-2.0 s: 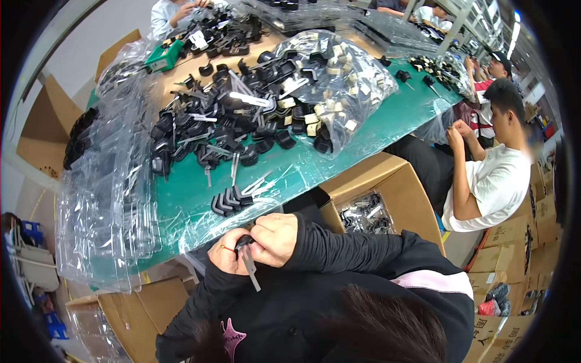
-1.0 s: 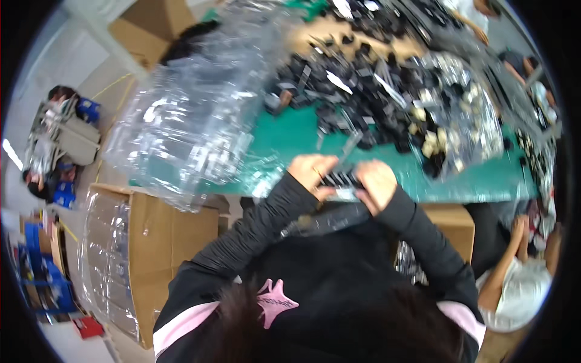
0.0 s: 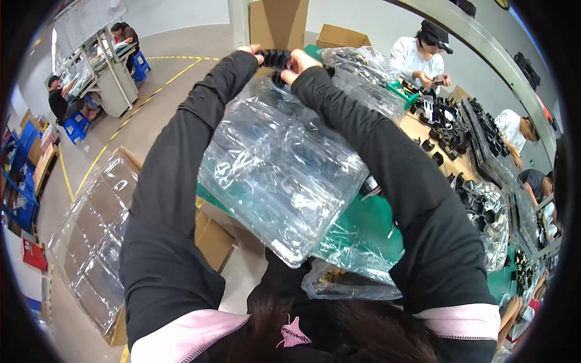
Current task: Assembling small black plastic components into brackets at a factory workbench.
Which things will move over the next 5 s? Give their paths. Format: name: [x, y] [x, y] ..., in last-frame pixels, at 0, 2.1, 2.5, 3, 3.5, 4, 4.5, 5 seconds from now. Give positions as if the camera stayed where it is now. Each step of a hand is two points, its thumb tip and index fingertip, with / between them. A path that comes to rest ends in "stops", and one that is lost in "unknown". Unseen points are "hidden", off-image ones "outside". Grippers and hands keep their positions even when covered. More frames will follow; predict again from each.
black corner bracket with metal strip: hidden [380, 191] [380, 191] [380, 191] [380, 191] [380, 191] [380, 191] [377, 215]
black ribbed adhesive pad: hidden [449, 256] [415, 271] [416, 277] [414, 282] [408, 282] [419, 270] [438, 279]
left hand: [263, 64]/[268, 51] [393, 280]/[407, 265] [409, 277]/[412, 263] [408, 284]/[408, 277] [407, 287]/[406, 281] [402, 286]/[402, 280] [366, 304]/[377, 300] [384, 179]/[392, 155]
right hand: [284, 75]/[291, 67] [445, 254]/[449, 253] [414, 282]/[418, 270] [411, 285]/[420, 276] [408, 291]/[419, 283] [407, 293]/[412, 287] [432, 265]/[418, 262] [438, 277]/[438, 266]

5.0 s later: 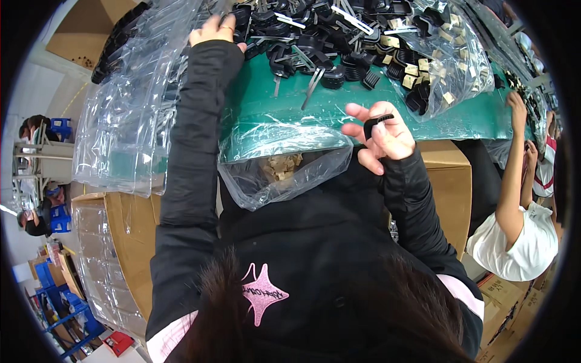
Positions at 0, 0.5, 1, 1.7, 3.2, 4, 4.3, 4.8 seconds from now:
black corner bracket with metal strip: [239, 84] [254, 111] [244, 107] [298, 144] [307, 153] [305, 149] [258, 137] hidden
black ribbed adhesive pad: [376, 124] [359, 129] [350, 123] [318, 141] hidden hidden hidden hidden
black ribbed adhesive pad: [370, 80] [370, 80] [370, 80] [370, 80] [370, 80] [370, 80] [373, 82] [320, 132]
left hand: [240, 42]/[229, 15] [259, 126]/[260, 93] [238, 115]/[239, 113] [311, 163]/[269, 128] [308, 170]/[279, 129] [301, 173]/[305, 161] [262, 151]/[256, 136] [313, 139]/[312, 107]
right hand: [372, 121]/[366, 104] [359, 130]/[362, 102] [357, 119]/[361, 108] [331, 130]/[338, 133] [323, 150]/[331, 149] [317, 147]/[323, 156] [363, 88]/[374, 78] [323, 152]/[333, 134]

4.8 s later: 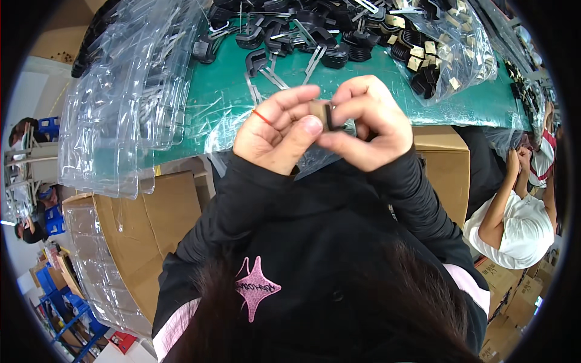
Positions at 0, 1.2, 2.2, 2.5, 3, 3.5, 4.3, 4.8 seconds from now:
black corner bracket with metal strip: [256, 62] [256, 62] [254, 58] [217, 58] [233, 79] [289, 120] [299, 120] [303, 139]
black ribbed adhesive pad: [324, 117] [317, 147] [361, 101] [370, 95] [370, 89] [314, 115] [304, 128] [300, 149]
left hand: [316, 125]/[313, 88] [311, 160]/[298, 149] [262, 57]/[251, 42] [214, 61]/[224, 38] [210, 90]/[219, 57] [304, 140]/[273, 99] [314, 143]/[283, 98] [310, 157]/[289, 121]
right hand: [327, 139]/[338, 118] [326, 158]/[329, 142] [355, 104]/[352, 85] [369, 94]/[364, 84] [372, 90]/[376, 89] [329, 98]/[331, 104] [316, 106]/[328, 111] [314, 134]/[330, 132]

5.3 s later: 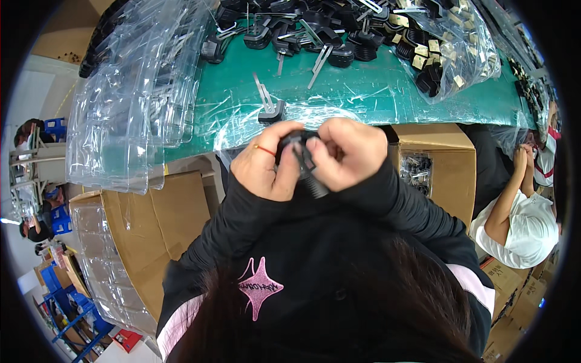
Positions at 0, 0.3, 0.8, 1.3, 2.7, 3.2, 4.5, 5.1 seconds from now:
black corner bracket with metal strip: [298, 147] [286, 126] [282, 109] hidden [289, 105] stops
black corner bracket with metal strip: [257, 39] [257, 39] [257, 39] [257, 39] [257, 39] [257, 39] [305, 114] [314, 121]
black ribbed adhesive pad: hidden hidden [410, 49] [328, 132] [316, 136] [363, 98] [349, 108] [318, 127]
left hand: [299, 154]/[290, 126] [281, 152]/[293, 142] [289, 132]/[278, 97] [317, 141]/[316, 102] [305, 147]/[296, 137] [267, 174]/[268, 156] [315, 142]/[265, 102] [329, 149]/[273, 107]
right hand: [316, 146]/[328, 146] [309, 128]/[317, 145] [407, 52]/[410, 51] [337, 149]/[337, 133] [321, 154]/[327, 139] [373, 85]/[350, 89] [364, 96]/[366, 99] [335, 108]/[348, 113]

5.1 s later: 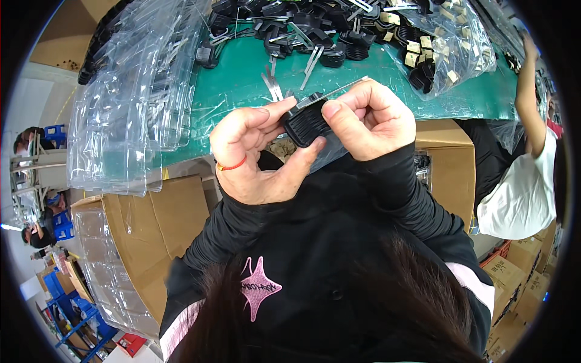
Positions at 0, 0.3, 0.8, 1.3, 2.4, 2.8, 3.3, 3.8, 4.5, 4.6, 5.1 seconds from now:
black corner bracket with metal strip: [304, 121] [305, 123] [307, 128] [309, 143] [272, 98] stops
black ribbed adhesive pad: hidden hidden hidden hidden [321, 117] [307, 132] [303, 146] [313, 149] [383, 124] [380, 123] [362, 139]
left hand: [321, 147]/[262, 109] [322, 149]/[271, 111] [310, 159]/[306, 151] [304, 169]/[309, 160] [309, 133]/[298, 111] [304, 145]/[293, 139] [302, 156]/[293, 154] [291, 192]/[287, 182] [295, 182]/[288, 154] [286, 187]/[273, 169] [226, 69]/[209, 46]
right hand: [325, 107]/[338, 111] [323, 109]/[337, 112] [326, 128]/[339, 118] [331, 136]/[342, 158] [329, 126]/[324, 112] [320, 150]/[318, 131] [313, 164]/[313, 151] [328, 141]/[317, 149] [384, 127]/[380, 116] [381, 125]/[375, 115] [367, 137]/[360, 111]

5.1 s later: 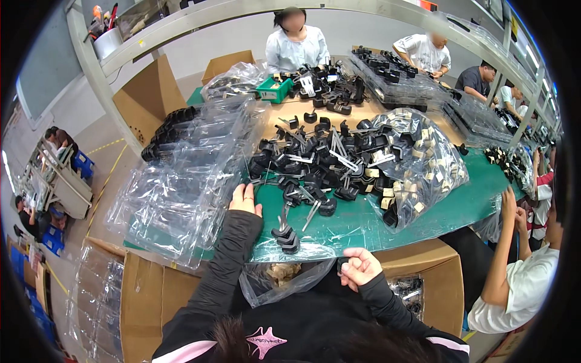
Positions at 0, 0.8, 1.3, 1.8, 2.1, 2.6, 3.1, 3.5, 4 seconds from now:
black corner bracket with metal strip: [243, 190] [272, 204] [281, 236] [298, 252] [302, 250] [295, 257] [287, 245] [298, 247] [294, 245]
black ribbed adhesive pad: [342, 265] [344, 257] [347, 249] [347, 251] [348, 252] [349, 255] [343, 230] [328, 234] [329, 239]
left hand: [257, 204]/[248, 183] [257, 202]/[265, 203] [263, 225]/[270, 225] [291, 246]/[299, 239] [307, 269]/[305, 232] [305, 266]/[299, 241] [298, 263]/[289, 233] [299, 266]/[295, 248] [298, 263]/[292, 245]
right hand: [345, 264]/[343, 246] [349, 255]/[344, 260] [351, 246]/[346, 252] [319, 279]/[322, 280] [323, 275]/[326, 275] [342, 246]/[338, 257] [344, 232]/[319, 235] [336, 230]/[320, 240] [338, 233]/[342, 239]

